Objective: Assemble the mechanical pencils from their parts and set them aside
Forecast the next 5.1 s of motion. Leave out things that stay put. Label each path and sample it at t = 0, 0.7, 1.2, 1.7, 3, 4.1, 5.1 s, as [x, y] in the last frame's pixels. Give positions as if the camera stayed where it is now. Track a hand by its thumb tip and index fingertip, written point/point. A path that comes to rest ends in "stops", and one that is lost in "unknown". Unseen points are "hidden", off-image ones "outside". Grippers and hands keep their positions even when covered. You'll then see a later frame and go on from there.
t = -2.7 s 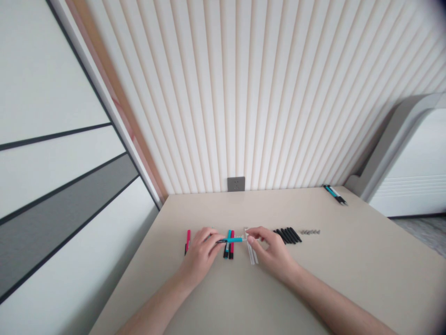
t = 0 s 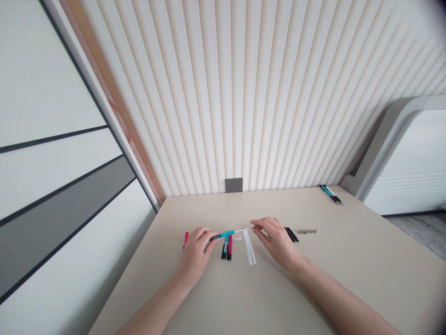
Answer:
thin white refill tube: [242, 230] [242, 230] [242, 232] [242, 239] [244, 236] [246, 237] hidden
black pencil grip: hidden hidden hidden hidden [272, 233] [268, 225] [247, 239]
right hand: [256, 231]/[251, 225] [257, 230]/[251, 225] [256, 232]/[250, 228] [250, 241]/[243, 235] [274, 235]/[272, 234] [269, 219]/[266, 219] [255, 242]/[253, 236]

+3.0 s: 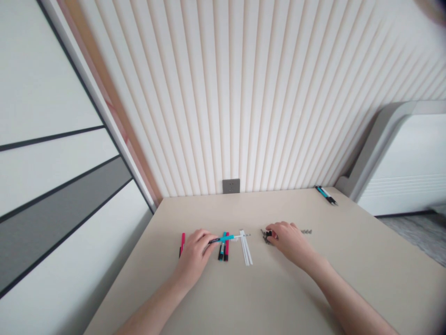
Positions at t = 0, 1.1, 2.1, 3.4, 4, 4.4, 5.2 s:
black pencil grip: [268, 234] [264, 225] [244, 240] stops
right hand: [271, 236]/[268, 235] [266, 220]/[263, 219] [251, 242]/[249, 236] [248, 246]/[246, 245] [251, 243]/[248, 240] [253, 236]/[251, 243] [251, 241]/[252, 248]

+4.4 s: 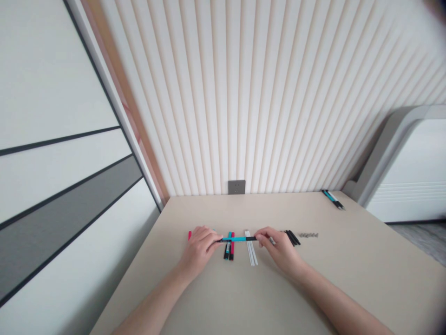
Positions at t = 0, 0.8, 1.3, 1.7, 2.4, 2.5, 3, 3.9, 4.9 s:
turquoise pencil barrel: [232, 239] [233, 241] [232, 242] [225, 229] [228, 234] [227, 233] [229, 232] [230, 235] [232, 238]
black pencil grip: [251, 238] [251, 241] [250, 242] [245, 225] [248, 235] [247, 234] [248, 231] [249, 234] [252, 237]
left hand: [222, 243]/[223, 241] [223, 243]/[222, 242] [222, 243]/[221, 243] [214, 234]/[216, 232] [216, 236]/[219, 232] [215, 235]/[218, 231] [217, 236]/[219, 232] [218, 238]/[220, 235] [219, 240]/[222, 237]
right hand: [259, 236]/[257, 243] [257, 241]/[258, 248] [255, 244]/[256, 250] [256, 236]/[250, 232] [302, 221]/[301, 222] [303, 225]/[303, 226] [292, 222]/[291, 223] [260, 236]/[258, 234] [263, 235]/[261, 244]

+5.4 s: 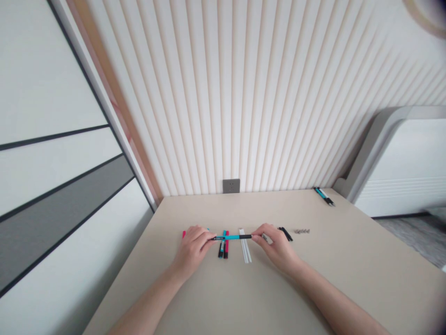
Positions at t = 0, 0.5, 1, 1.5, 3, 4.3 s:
turquoise pencil barrel: [226, 237] [224, 234] [235, 231] [243, 247] [243, 250] [232, 233]
black pencil grip: [245, 236] [244, 243] [239, 258] [243, 274] [246, 280] [249, 243]
metal cone tip: [253, 236] [246, 250] [238, 267] [242, 289] [248, 293] hidden
left hand: [214, 241]/[216, 239] [214, 232]/[213, 227] [238, 233]/[234, 218] [248, 250]/[247, 242] [248, 253]/[247, 247] [236, 241]/[234, 231]
right hand: [254, 236]/[254, 240] [250, 244]/[252, 257] [242, 253]/[242, 262] [248, 258]/[245, 225] [243, 265]/[243, 232] [248, 249]/[243, 245]

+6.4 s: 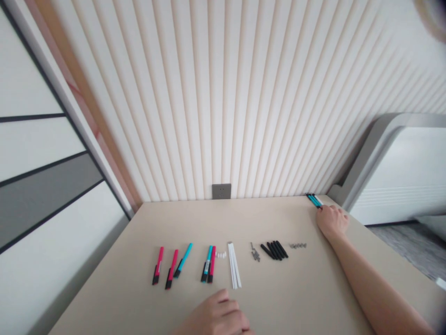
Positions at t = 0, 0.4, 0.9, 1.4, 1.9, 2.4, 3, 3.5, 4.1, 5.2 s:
black pencil grip: [320, 207] [322, 210] [326, 215] stops
turquoise pencil barrel: [183, 260] [183, 260] [183, 260] [193, 249] [211, 263] [215, 268] [217, 269] [209, 258] stops
left hand: [251, 334]/outside [227, 290]/[233, 288] [190, 255]/[191, 253] [191, 250]/[197, 246] [212, 264]/[218, 256] [215, 267]/[222, 260] [218, 271]/[225, 262] [208, 258]/[213, 252] stops
right hand: [321, 208]/[322, 211] [299, 213]/[294, 206] [224, 254]/[219, 249] [227, 255]/[223, 256] [232, 263]/[222, 253] [230, 265]/[223, 255] [230, 270]/[222, 259] [238, 257]/[233, 250] [241, 256]/[236, 251] [250, 256]/[244, 259]

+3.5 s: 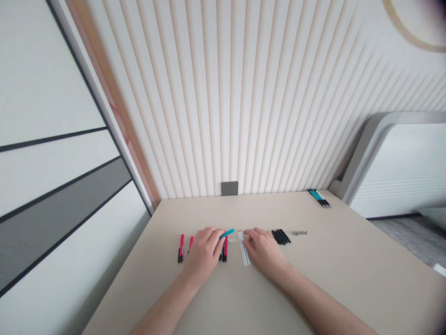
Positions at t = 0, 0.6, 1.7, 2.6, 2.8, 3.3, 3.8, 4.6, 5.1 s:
thin white refill tube: hidden hidden [248, 237] [254, 220] [255, 222] [253, 222] [249, 232] [242, 239] [243, 239]
right hand: [247, 240]/[243, 236] [249, 240]/[245, 236] [257, 241]/[252, 244] [254, 224]/[249, 220] [257, 221]/[256, 220] [257, 223]/[256, 222] [244, 234]/[244, 236] [243, 239]/[241, 243] [242, 239]/[243, 247]

